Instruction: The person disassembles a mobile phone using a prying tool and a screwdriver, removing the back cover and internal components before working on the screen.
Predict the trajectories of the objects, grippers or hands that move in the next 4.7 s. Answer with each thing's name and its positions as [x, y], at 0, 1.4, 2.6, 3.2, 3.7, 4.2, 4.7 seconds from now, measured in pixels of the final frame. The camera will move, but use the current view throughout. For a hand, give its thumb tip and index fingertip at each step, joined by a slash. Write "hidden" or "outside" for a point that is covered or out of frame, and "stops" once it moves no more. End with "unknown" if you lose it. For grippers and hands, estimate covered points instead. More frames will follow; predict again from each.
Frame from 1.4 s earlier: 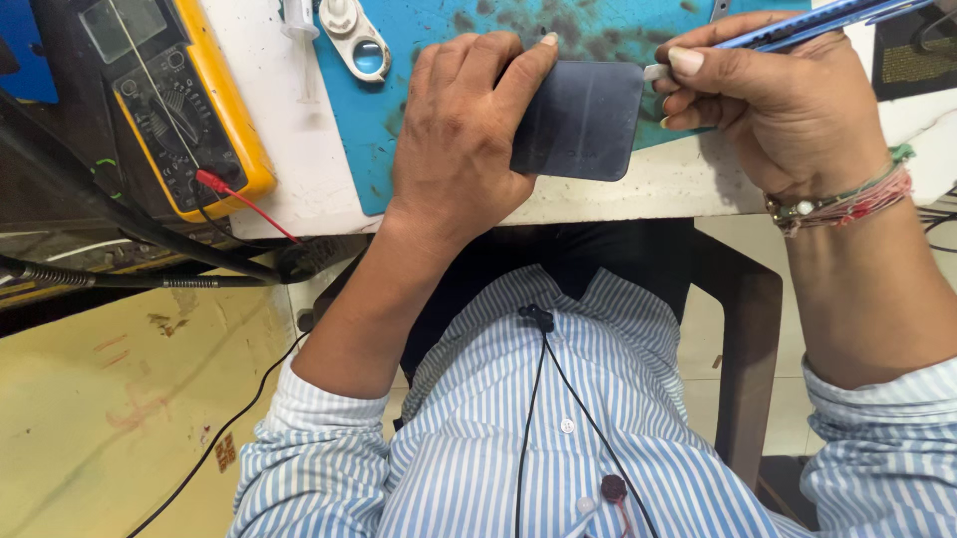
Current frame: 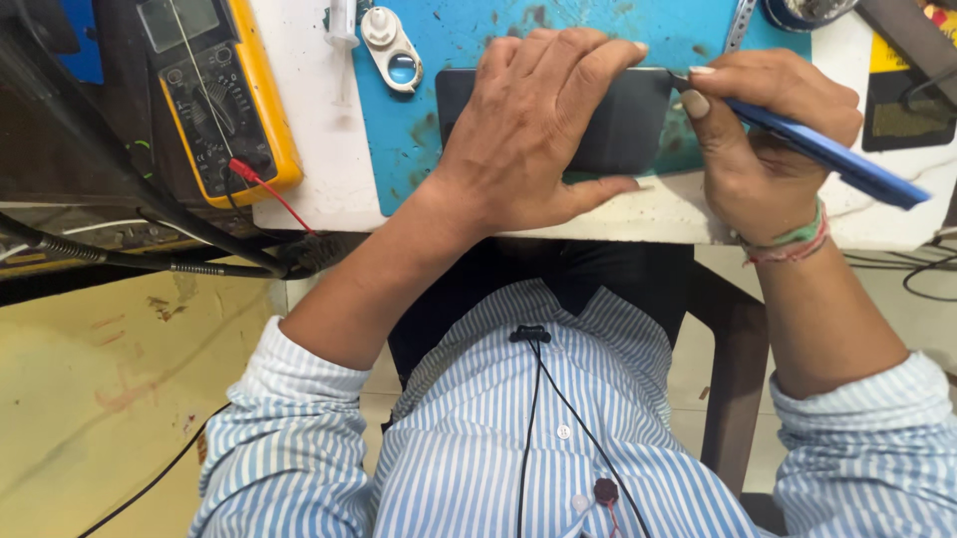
smartphone body with white battery: [556, 120] [531, 124] [520, 133] [525, 136] [498, 127] [541, 111] [548, 116]
dark phone back cover: [565, 120] [531, 124] [520, 133] [525, 137] [506, 135] [543, 123] [545, 127]
blue utility knife: [808, 142] [817, 84] hidden hidden hidden hidden hidden
left hand: [624, 187]/[626, 48] [605, 152]/[639, 59] [589, 112]/[604, 83] [582, 113]/[605, 84] [592, 79]/[619, 43] outside/[635, 86] outside/[626, 68]
right hand: [686, 91]/[696, 80] [684, 96]/[697, 86] [611, 115]/[640, 121] [606, 136]/[632, 143] [627, 88]/[659, 79] [600, 71]/[649, 10] [628, 89]/[652, 71]

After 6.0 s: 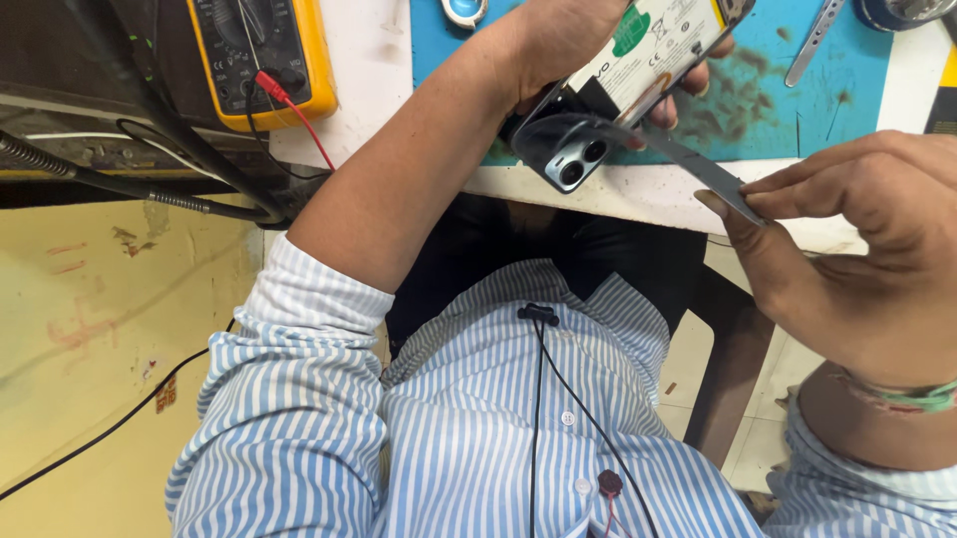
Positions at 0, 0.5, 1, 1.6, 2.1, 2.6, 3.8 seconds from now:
smartphone body with white battery: [636, 67] [672, 76] outside [629, 17] [621, 15] hidden [620, 58]
dark phone back cover: [650, 142] [668, 127] [688, 28] outside [805, 11] outside [800, 62]
left hand: outside/[710, 41] outside/[746, 85] outside [634, 6]/[637, 9] outside/[611, 14] unknown
right hand: [736, 211]/[781, 212] [800, 137]/[845, 125] [705, 59]/outside [760, 15]/[727, 53] [859, 5]/[794, 68] outside [724, 103]/[774, 47]

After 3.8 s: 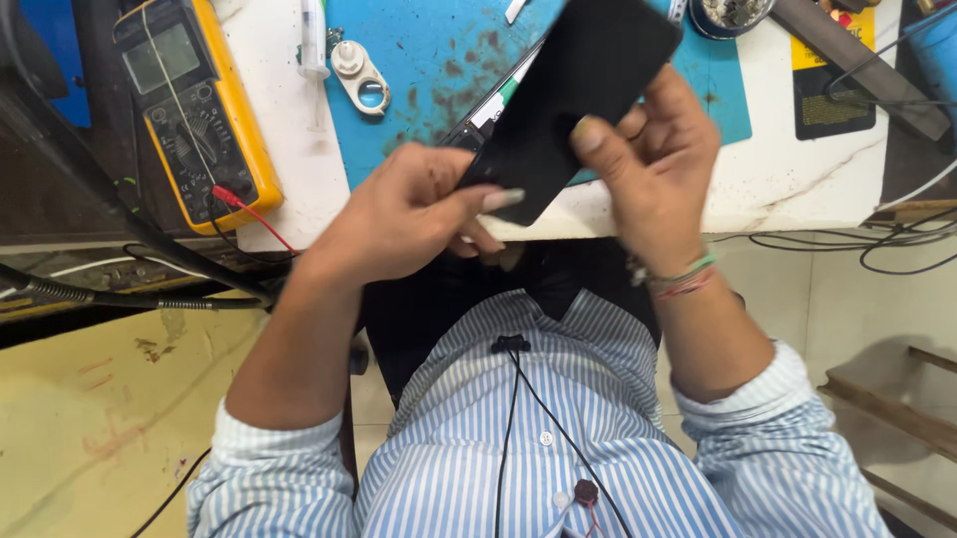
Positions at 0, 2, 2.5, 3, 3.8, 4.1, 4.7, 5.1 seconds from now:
smartphone body with white battery: [493, 112] [497, 138] stops
dark phone back cover: [576, 102] [334, 58] stops
red screwdriver: hidden hidden hidden [550, 31] [504, 91] [501, 80] [525, 51] [517, 44]
left hand: [505, 188]/[517, 196] [522, 159]/[488, 42] unknown

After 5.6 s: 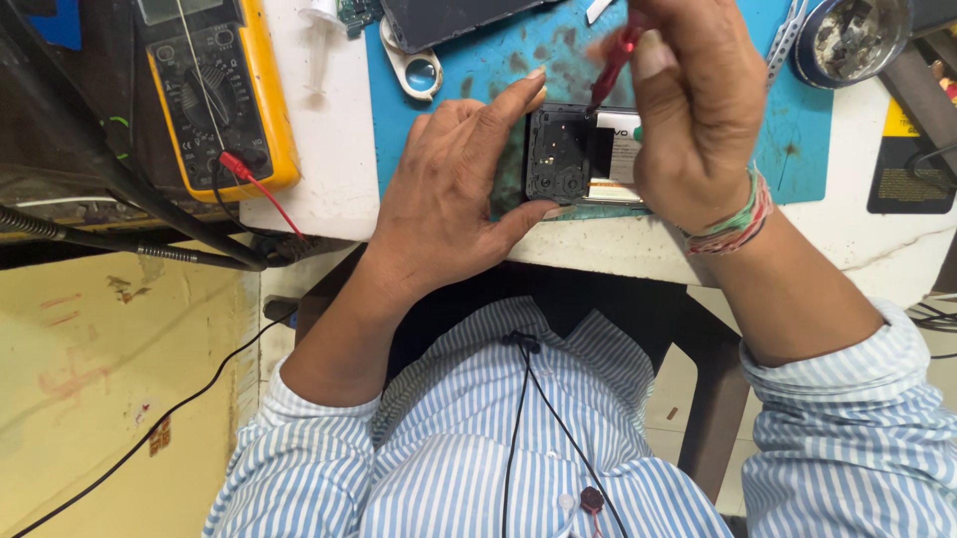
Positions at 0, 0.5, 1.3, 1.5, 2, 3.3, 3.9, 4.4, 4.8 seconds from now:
red screwdriver: [621, 52] [629, 47] [601, 82] [578, 116] [569, 67] [579, 60] [596, 59] [546, 86] [544, 78]
left hand: [559, 218]/[528, 71] [560, 167]/[537, 103] [530, 137]/[519, 128] [530, 141]/[520, 129] [497, 81]/[501, 15] [573, 246]/[525, 29] [508, 97]/[501, 73] [557, 195]/[513, 34] [568, 221]/[499, 11]
right hand: [627, 42]/outside [664, 29]/outside [588, 87]/[630, 50] [558, 115]/[577, 89] [573, 53]/[563, 11] [602, 44]/outside [622, 36]/outside [537, 94]/[546, 58] [546, 51]/[532, 3]

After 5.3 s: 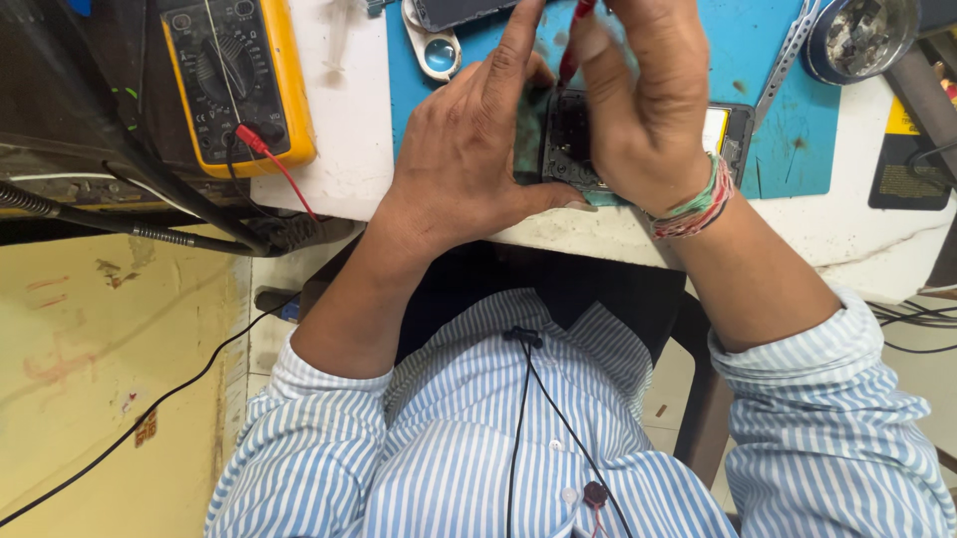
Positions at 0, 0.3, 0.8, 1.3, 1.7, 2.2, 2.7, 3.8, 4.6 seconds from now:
red screwdriver: [576, 42] [581, 43] [590, 42] [715, 73] [724, 96] [653, 136] [638, 100] stops
left hand: [584, 214]/outside [585, 219]/outside [587, 216]/outside [560, 130]/[562, 84] [529, 89]/[539, 46] [548, 145]/[552, 34] [587, 212]/[587, 30] [584, 197]/[589, 32] [574, 204]/[577, 46]
right hand: [588, 31]/outside [592, 29]/outside [600, 29]/outside [709, 68]/[800, 16] [734, 85]/[822, 43] [635, 133]/[685, 101] [639, 111]/[647, 62] [633, 111]/[631, 68] [638, 112]/[660, 57]

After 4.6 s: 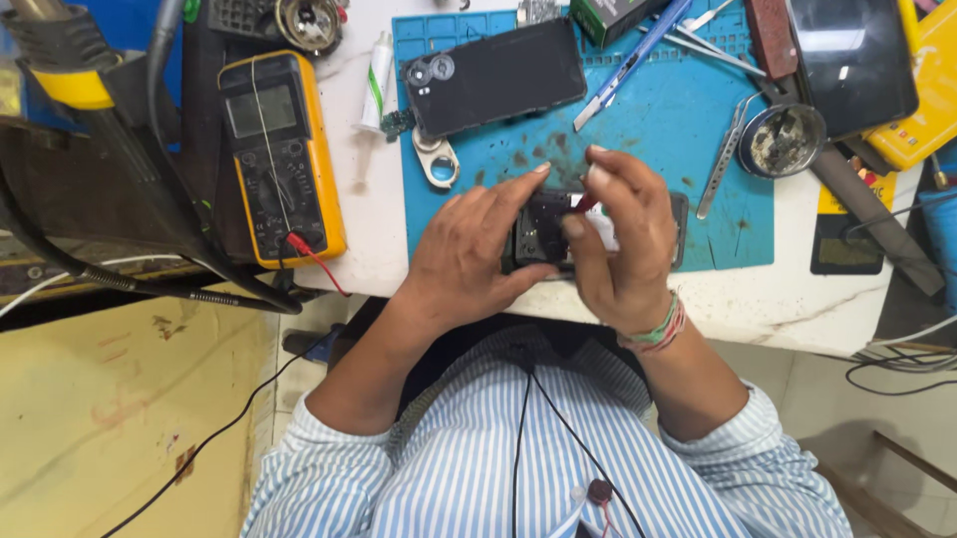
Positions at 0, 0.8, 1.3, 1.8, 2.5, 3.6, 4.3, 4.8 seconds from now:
red screwdriver: [588, 202] [615, 245] [570, 262] [570, 257] [589, 244] [541, 277] [541, 246] [540, 251]
left hand: [554, 280]/[542, 166] [510, 228]/[496, 142] [545, 278]/[515, 175] [546, 278]/[519, 174] [548, 281]/[527, 181] [493, 182]/[492, 148] [534, 272]/[519, 170] [540, 269]/[520, 170]
right hand: [595, 211]/[603, 177] [626, 250]/[659, 219] [575, 271]/[581, 258] [570, 258]/[570, 246] [605, 244]/[620, 213] [543, 284]/[540, 282] [549, 257]/[543, 235] [541, 254]/[536, 234]

